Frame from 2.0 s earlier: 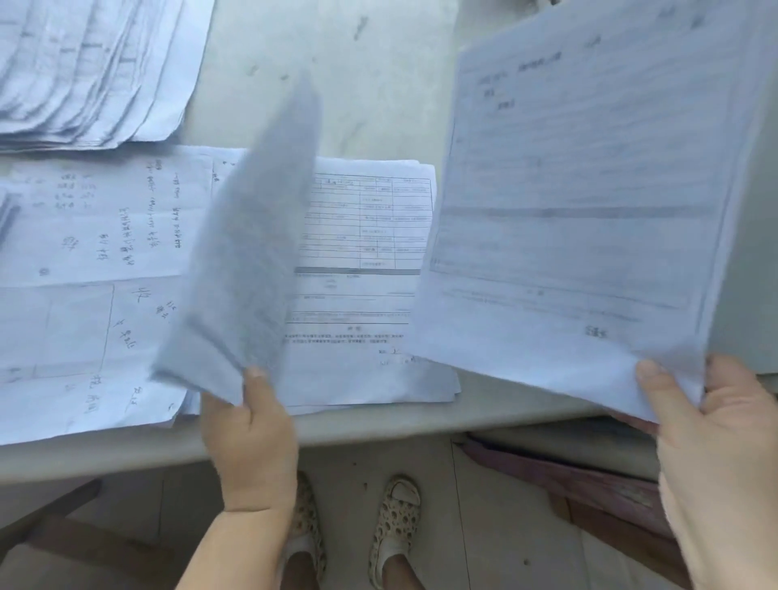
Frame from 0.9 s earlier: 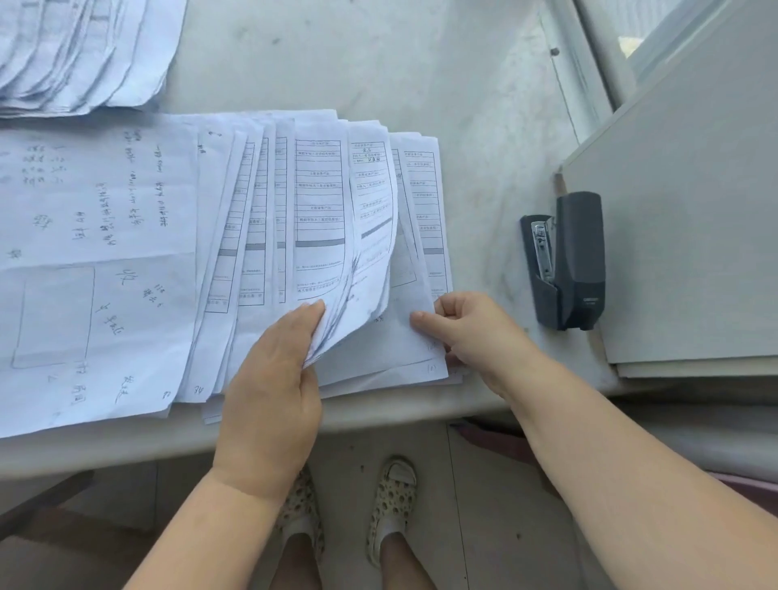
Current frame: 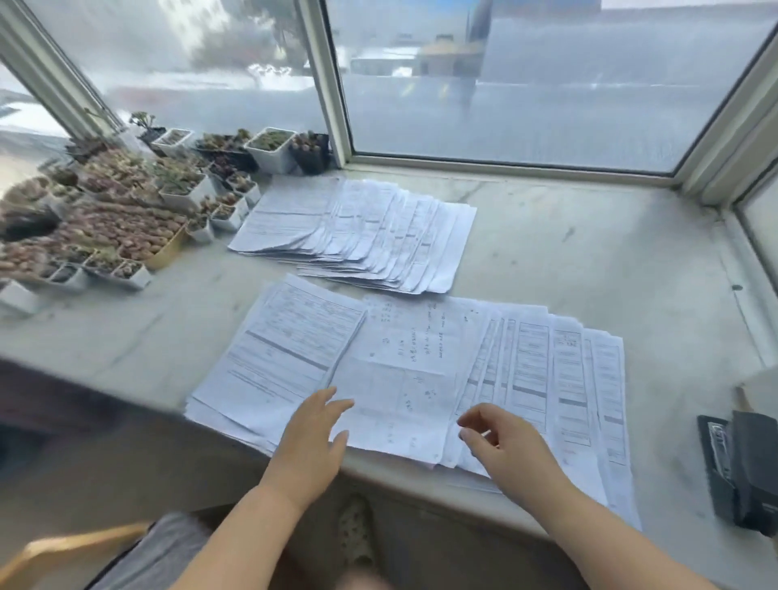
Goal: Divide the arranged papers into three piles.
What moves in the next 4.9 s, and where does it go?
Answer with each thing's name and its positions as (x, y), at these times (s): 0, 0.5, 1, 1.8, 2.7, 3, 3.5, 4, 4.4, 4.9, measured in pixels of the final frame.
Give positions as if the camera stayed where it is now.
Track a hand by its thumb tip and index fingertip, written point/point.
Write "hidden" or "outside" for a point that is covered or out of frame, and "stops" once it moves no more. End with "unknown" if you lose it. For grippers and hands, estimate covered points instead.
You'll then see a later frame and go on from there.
bunch of filled-in forms: (286, 353) (286, 353) (286, 353) (285, 347) (283, 355) (281, 356) (284, 356) (283, 356) (283, 353) (290, 324)
left hand: (343, 428)/(353, 398) (265, 446)/(283, 395) (263, 455)/(278, 405) (237, 372)/(240, 361) (250, 413)/(262, 400) (240, 408)/(257, 389) (251, 419)/(271, 405) (241, 449)/(272, 425) (244, 423)/(264, 403) (203, 354)/(198, 310)
right hand: (462, 432)/(457, 431) (316, 394)/(315, 392) (317, 396)/(320, 389) (291, 446)/(292, 425) (292, 451)/(302, 422) (295, 446)/(294, 429) (291, 452)/(285, 443) (287, 451)/(295, 429) (298, 393)/(293, 410) (273, 399)/(260, 385)

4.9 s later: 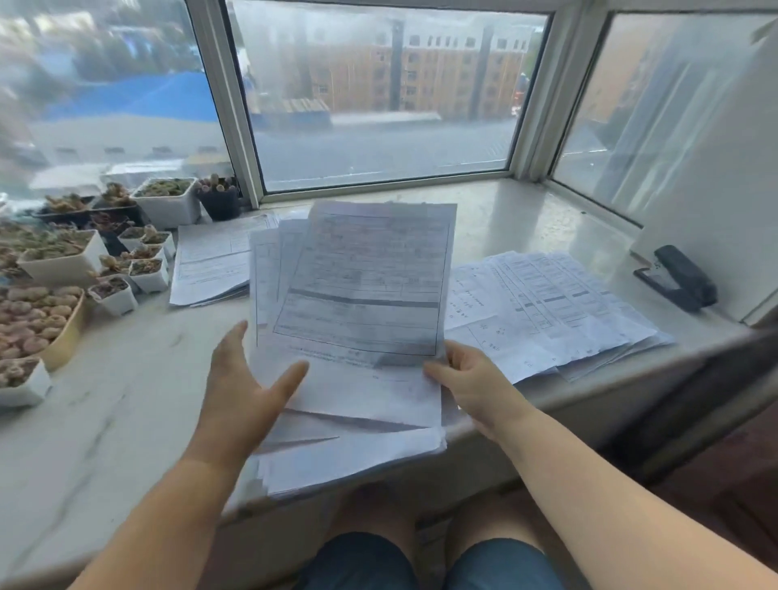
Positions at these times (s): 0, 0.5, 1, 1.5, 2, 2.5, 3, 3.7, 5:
bunch of filled-in forms: (359, 316) (350, 294) (354, 295) (424, 291) (433, 191) (368, 197) (338, 210) (304, 220) (282, 255)
fanned pile of printed forms: (219, 258) (219, 258) (219, 258) (219, 258) (219, 258) (219, 258) (219, 258) (279, 213) (236, 206)
left hand: (305, 365)/(257, 327) (300, 341)/(300, 339) (317, 313)/(306, 298) (340, 303)/(339, 293) (326, 261)/(325, 250) (339, 268)/(322, 254) (316, 271)/(306, 273) (286, 260)/(286, 263) (228, 257)/(225, 251)
right hand: (425, 365)/(407, 356) (429, 338)/(415, 352) (398, 298)/(390, 286) (454, 293)/(448, 294) (418, 217)/(419, 216) (359, 201)/(352, 209) (335, 202)/(326, 219) (308, 236)/(301, 236) (303, 244)/(297, 245)

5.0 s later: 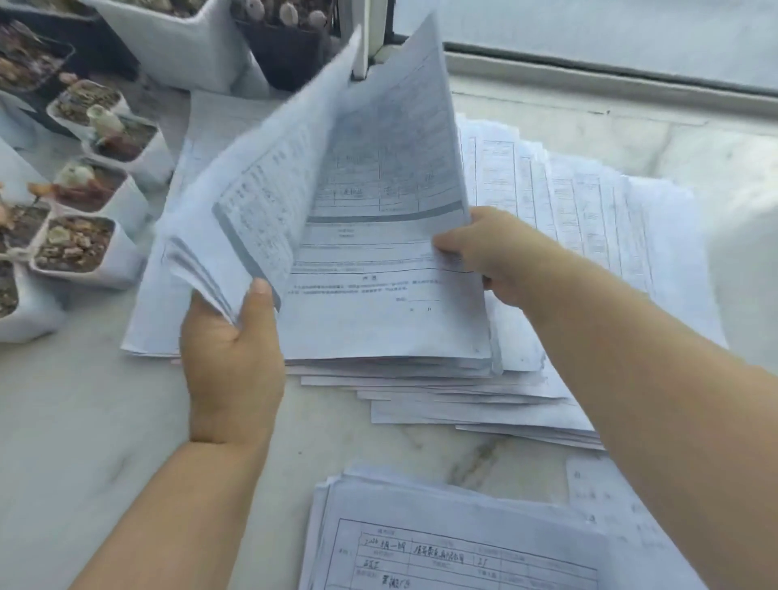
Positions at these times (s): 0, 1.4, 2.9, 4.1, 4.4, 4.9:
bunch of filled-in forms: (383, 225) (401, 244) hidden hidden hidden hidden
bunch of filled-in forms: (474, 547) (474, 547) (474, 547) (414, 513) (417, 522) (419, 510)
fanned pile of printed forms: (274, 213) (339, 235) (426, 256) stops
left hand: (256, 277)/(251, 259) (299, 288)/(296, 270) outside outside outside outside
right hand: (435, 245)/(422, 240) (440, 319)/(435, 297) outside outside outside outside

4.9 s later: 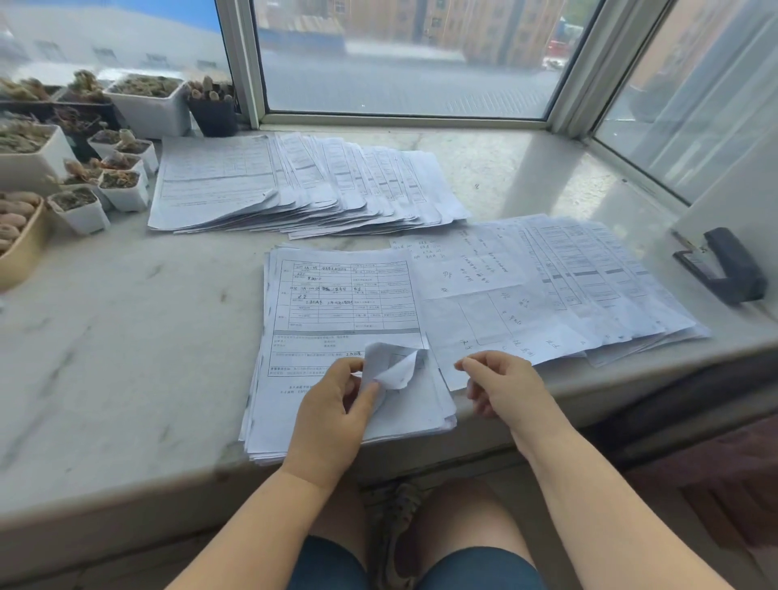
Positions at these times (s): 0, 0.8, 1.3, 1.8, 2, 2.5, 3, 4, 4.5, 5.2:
bunch of filled-in forms: (343, 341) (465, 136) (402, 128) (393, 153) (393, 161) (387, 166) (386, 166) (392, 159) (362, 168) (360, 165)
left hand: (382, 380)/(375, 374) (284, 213)/(285, 200) (321, 196)/(305, 194) (324, 212)/(313, 201) (305, 187)/(299, 166) (320, 220)/(313, 200) (301, 195)/(315, 192) (301, 182)/(300, 196) (321, 203)/(321, 213) (314, 196)/(321, 191)
right hand: (465, 361)/(455, 371) (446, 189)/(448, 177) (362, 149)/(359, 140) (353, 160)/(352, 164) (360, 171)/(356, 169) (357, 176)/(355, 167) (361, 173)/(356, 169) (362, 173)/(359, 166) (358, 178)/(353, 169) (359, 176)/(353, 169)

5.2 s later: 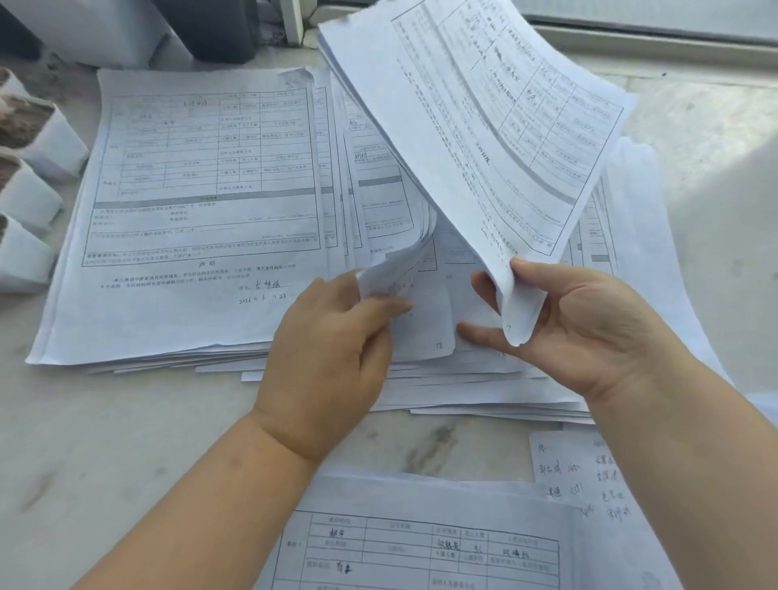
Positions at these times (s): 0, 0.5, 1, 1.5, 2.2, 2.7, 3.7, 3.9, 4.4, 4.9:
bunch of filled-in forms: (486, 140) (583, 42) (382, 186) (432, 273) hidden hidden hidden hidden hidden hidden
bunch of filled-in forms: (432, 541) (432, 541) (432, 541) (432, 541) (432, 541) (432, 541) outside (389, 589) (387, 581) (393, 568)
fanned pile of printed forms: (359, 225) (354, 229) (305, 214) (365, 229) (373, 233) stops
left hand: (388, 317)/(404, 289) (311, 327)/(324, 249) (272, 276)/(283, 234) (309, 319)/(357, 258) (325, 344)/(382, 313) (434, 443)/(458, 373) outside outside outside outside
right hand: (499, 263)/(488, 236) (566, 195)/(572, 148) (436, 265)/(421, 255) (434, 241)/(447, 289) (471, 248)/(461, 269) outside outside outside outside outside

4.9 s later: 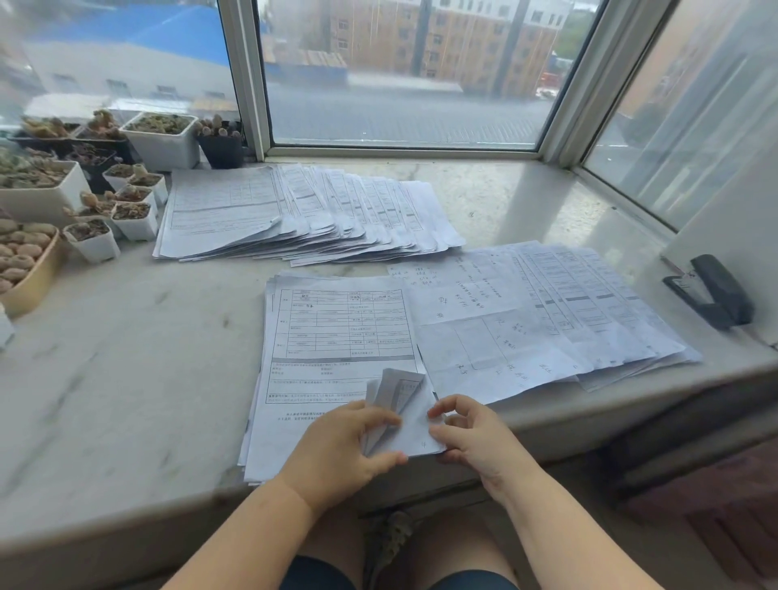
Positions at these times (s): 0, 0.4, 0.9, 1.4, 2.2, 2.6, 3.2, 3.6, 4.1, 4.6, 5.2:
bunch of filled-in forms: (340, 365) (340, 363) (341, 364) (340, 361) (343, 362) (367, 307) (426, 205) (386, 154) (343, 183) (338, 188) (359, 170)
single filled-in form: hidden hidden hidden hidden hidden (261, 360) (165, 356) stops
fanned pile of printed forms: (306, 213) (306, 213) (306, 213) (306, 213) (306, 213) (306, 213) (306, 213) (306, 213) (306, 213) (278, 225) (236, 204)
left hand: (409, 457)/(402, 419) (395, 450)/(399, 428) (397, 451)/(396, 422) (366, 414)/(348, 434) (374, 457)/(393, 442) (316, 427)/(333, 416) (195, 392)/(208, 382) (254, 230)/(252, 206) (253, 218)/(261, 197) (268, 222)/(271, 220) (197, 205)/(199, 196)
right hand: (429, 433)/(428, 419) (433, 422)/(429, 411) (420, 427)/(426, 404) (431, 407)/(426, 394) (426, 352)/(422, 388) (432, 366)/(422, 354) (428, 266)/(421, 261) (370, 198)/(367, 183) (325, 200)/(322, 191) (318, 201)/(315, 192) (349, 185)/(339, 173)

